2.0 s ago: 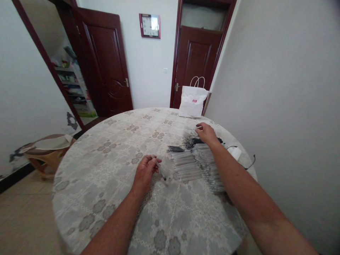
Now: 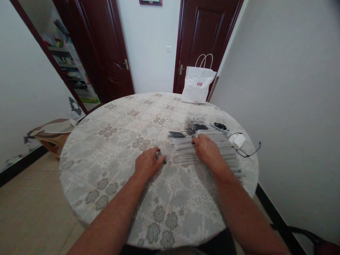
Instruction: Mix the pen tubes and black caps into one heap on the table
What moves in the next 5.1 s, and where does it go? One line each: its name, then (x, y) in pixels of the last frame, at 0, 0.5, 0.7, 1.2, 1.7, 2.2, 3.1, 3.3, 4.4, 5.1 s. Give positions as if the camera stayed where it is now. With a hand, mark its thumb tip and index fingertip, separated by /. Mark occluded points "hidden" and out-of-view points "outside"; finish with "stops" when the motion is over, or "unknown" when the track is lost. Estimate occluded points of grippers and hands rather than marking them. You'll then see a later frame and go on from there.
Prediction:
translucent pen tube: (160, 157) (159, 156) (157, 154) (158, 151) (165, 147) (160, 143) (170, 151) (170, 156) (162, 163) (166, 161)
left hand: (163, 157)/(160, 152) (163, 157)/(159, 156) (158, 156)/(157, 152) (154, 159)/(154, 154) (161, 152)/(161, 149) (158, 144)/(155, 142) (168, 156)/(167, 155) (171, 157)/(172, 159) (162, 148)/(164, 148) (161, 146)/(160, 147)
right hand: (196, 144)/(194, 145) (195, 146)/(192, 147) (192, 148)/(188, 148) (192, 150)/(189, 151) (182, 141)/(178, 133) (178, 143)/(176, 145) (179, 140)/(179, 141) (171, 149)/(171, 151) (189, 140)/(186, 137) (200, 115)/(197, 113)

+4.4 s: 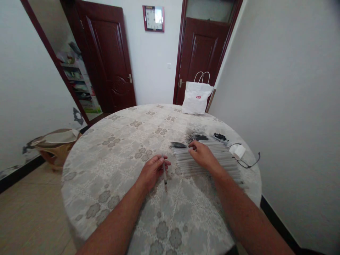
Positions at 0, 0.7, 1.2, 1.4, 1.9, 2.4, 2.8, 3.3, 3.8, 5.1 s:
translucent pen tube: (165, 174) (168, 172) (161, 157) (160, 156) (160, 156) (160, 156) (160, 156) (159, 156) (159, 156) (164, 161)
left hand: (165, 158)/(166, 159) (164, 157)/(163, 158) (159, 153)/(157, 155) (158, 153)/(155, 154) (158, 153)/(156, 155) (157, 153)/(155, 155) (157, 153)/(155, 155) (157, 152)/(155, 155) (155, 152)/(153, 155) (159, 155)/(152, 146)
right hand: (190, 150)/(187, 148) (201, 126)/(197, 124) (174, 156)/(175, 166) (173, 156)/(174, 165) (175, 154)/(174, 164) (173, 157)/(173, 164) (173, 156)/(173, 164) (173, 158)/(173, 157) (173, 160)/(174, 158) (166, 163)/(164, 169)

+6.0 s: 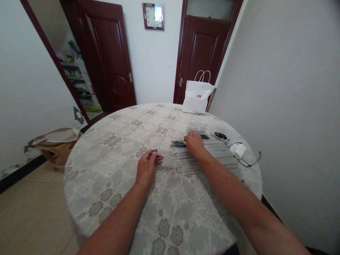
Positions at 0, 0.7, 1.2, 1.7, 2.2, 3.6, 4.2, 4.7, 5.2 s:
bunch of pen tubes and refills: (184, 159) (184, 159) (184, 159) (184, 159) (184, 159) (191, 153) (190, 151) (187, 151) (183, 152)
left hand: (157, 152)/(157, 151) (170, 160)/(169, 160) (173, 165)/(172, 166) (174, 166)/(172, 167) (174, 165)/(173, 167) (185, 141)/(183, 137) (186, 146)/(183, 145) (181, 149)/(182, 151) (178, 148)/(179, 149)
right hand: (188, 140)/(187, 141) (184, 162)/(183, 161) (198, 157)/(195, 157) (199, 184)/(198, 186) (193, 181)/(189, 179) (195, 173)/(189, 165) (190, 170)/(186, 165) (178, 167)/(175, 165) (169, 168)/(166, 167)

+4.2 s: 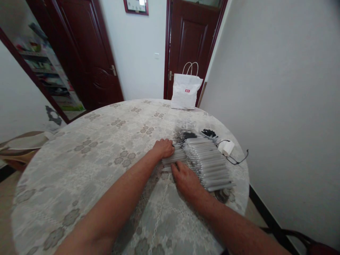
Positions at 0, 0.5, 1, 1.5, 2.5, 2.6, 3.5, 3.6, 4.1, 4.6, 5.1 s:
bunch of pen tubes and refills: (173, 157) (172, 157) (166, 161) (161, 167) (136, 169) (133, 171) (133, 173) (136, 172) (143, 172) (135, 166) (134, 165)
left hand: (173, 148)/(171, 146) (167, 151)/(169, 153) (163, 152)/(165, 152) (162, 188)/(165, 157) (116, 176)/(135, 162) (111, 178)/(133, 163) (115, 173)/(122, 159) (120, 173)/(123, 160) (138, 185)/(132, 164) (134, 182)/(132, 164) (130, 178)/(131, 162)
right hand: (177, 175)/(172, 169) (163, 172)/(161, 170) (153, 176)/(150, 174) (164, 152)/(165, 146) (139, 164)/(141, 161) (139, 164)/(140, 159) (141, 178)/(142, 167) (148, 183)/(149, 166) (154, 198)/(157, 173) (137, 180)/(144, 164) (140, 178)/(147, 161)

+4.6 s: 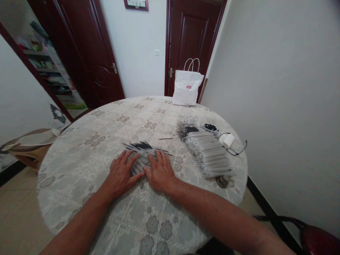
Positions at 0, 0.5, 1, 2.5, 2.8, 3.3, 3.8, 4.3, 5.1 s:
bunch of pen tubes and refills: (141, 157) (140, 156) (135, 155) (129, 163) stops
clear plastic bowl: (211, 125) (211, 125) (211, 125) hidden (214, 123) (216, 114) (186, 126) (170, 138) (168, 143)
pile of black caps: (210, 127) (210, 127) (210, 127) hidden (212, 126) (216, 117) (184, 131) (169, 147) (164, 160)
left hand: (141, 171)/(139, 155) (137, 167)/(137, 153) (165, 166)/(166, 152) (164, 179)/(163, 169) (162, 173)/(160, 171) (161, 172)/(159, 171) (160, 172)/(157, 171) (159, 172)/(157, 165) (160, 172)/(157, 165)
right hand: (144, 168)/(149, 155) (148, 165)/(153, 151) (195, 171)/(188, 163) unknown

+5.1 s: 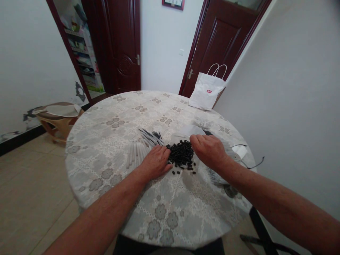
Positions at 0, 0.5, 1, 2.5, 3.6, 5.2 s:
clear plastic bowl: (185, 140) (192, 137) (193, 134) (250, 127) hidden hidden
left hand: (171, 165)/(169, 158) (187, 179)/(189, 165) (198, 186)/(200, 186) (195, 177)/(196, 174) (192, 177)/(195, 168) (186, 169)/(187, 155)
right hand: (196, 140)/(195, 144) (202, 136)/(200, 138) (204, 138)/(202, 139) (265, 131)/(266, 132) (253, 132)/(253, 137) (203, 120)/(205, 119)

